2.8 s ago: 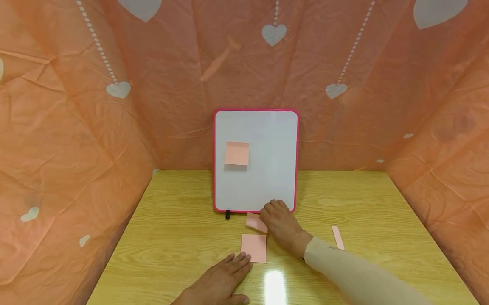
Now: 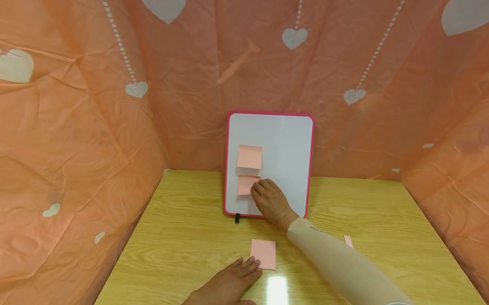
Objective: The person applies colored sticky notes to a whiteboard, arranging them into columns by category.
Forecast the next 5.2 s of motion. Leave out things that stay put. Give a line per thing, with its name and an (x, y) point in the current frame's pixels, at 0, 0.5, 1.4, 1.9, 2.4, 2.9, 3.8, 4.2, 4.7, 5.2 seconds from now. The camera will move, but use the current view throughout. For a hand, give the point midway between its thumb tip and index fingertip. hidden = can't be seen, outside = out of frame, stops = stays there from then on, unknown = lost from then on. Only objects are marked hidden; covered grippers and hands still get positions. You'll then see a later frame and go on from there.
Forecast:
left hand: (258, 286) (258, 284) (239, 205) (240, 193) (240, 192) (248, 192) (236, 191) (239, 191) (241, 199) (238, 201)

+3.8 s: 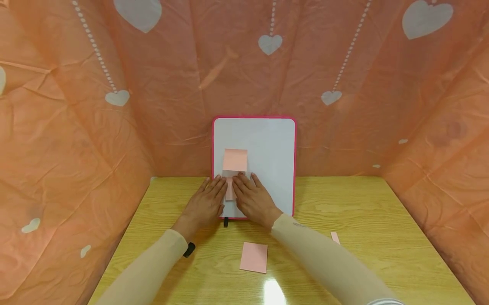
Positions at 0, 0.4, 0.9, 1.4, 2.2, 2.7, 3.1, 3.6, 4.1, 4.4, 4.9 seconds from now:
left hand: (223, 195) (226, 195) (228, 202) (225, 205) (230, 193) (224, 193) (224, 200) (223, 208) (226, 216) (244, 235) (263, 268)
right hand: (233, 192) (242, 192) (243, 195) (234, 192) (241, 193) (233, 192) (243, 198) (244, 209) (269, 213) (297, 219) (323, 237)

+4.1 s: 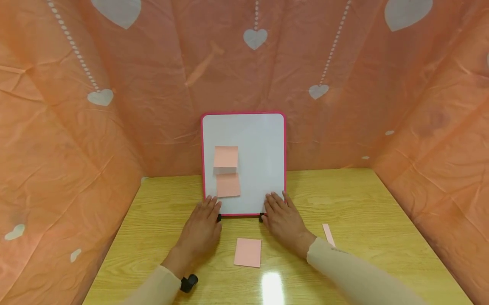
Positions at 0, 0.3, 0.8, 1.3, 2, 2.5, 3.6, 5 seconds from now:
pink square sticky note pad: (248, 252) (248, 252) (249, 252) (243, 251) (226, 249) (216, 249) (212, 247) (212, 247)
narrow pink sticky strip pad: (329, 236) (328, 234) (327, 230) (326, 228) (301, 230) (271, 232) (264, 242) (263, 245)
left hand: (218, 214) (236, 232) (257, 264) (250, 266) (231, 261) (221, 259) (223, 256) (260, 255)
right hand: (262, 209) (289, 214) (315, 230) (321, 240) (296, 242) (268, 247) (263, 246) (263, 254)

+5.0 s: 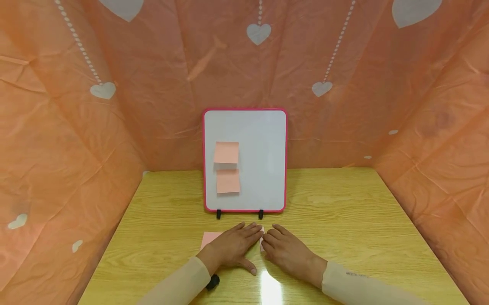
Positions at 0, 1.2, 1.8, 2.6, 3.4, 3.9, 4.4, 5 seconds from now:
left hand: (259, 252) (258, 252) (258, 252) (258, 252) (253, 255) (260, 267) (260, 269) unknown
right hand: (261, 251) (262, 247) (260, 245) (263, 241) (262, 241) (262, 238) (266, 224) (268, 216)

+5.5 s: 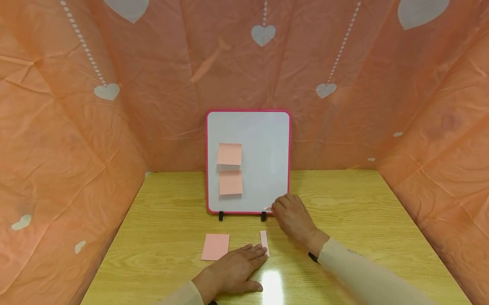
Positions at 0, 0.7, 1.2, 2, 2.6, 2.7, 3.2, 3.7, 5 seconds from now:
narrow pink sticky strip: (268, 209) (269, 166) (267, 153) (266, 151) (266, 153) stops
right hand: (271, 210) (271, 169) (269, 154) (267, 153) (266, 159) (266, 160) (265, 162) (264, 167) (262, 171)

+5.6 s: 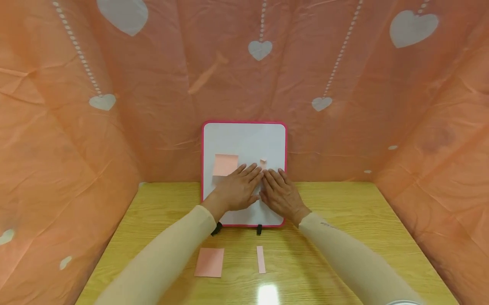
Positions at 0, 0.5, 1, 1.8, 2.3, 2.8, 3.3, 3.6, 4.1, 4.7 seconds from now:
left hand: (258, 186) (263, 181) (261, 178) (260, 174) (264, 173) (256, 173) (262, 175) (261, 173) (258, 176) (260, 188)
right hand: (259, 184) (259, 186) (258, 184) (259, 186) (259, 187) (258, 184) (258, 189) (258, 190) (258, 190) (261, 195)

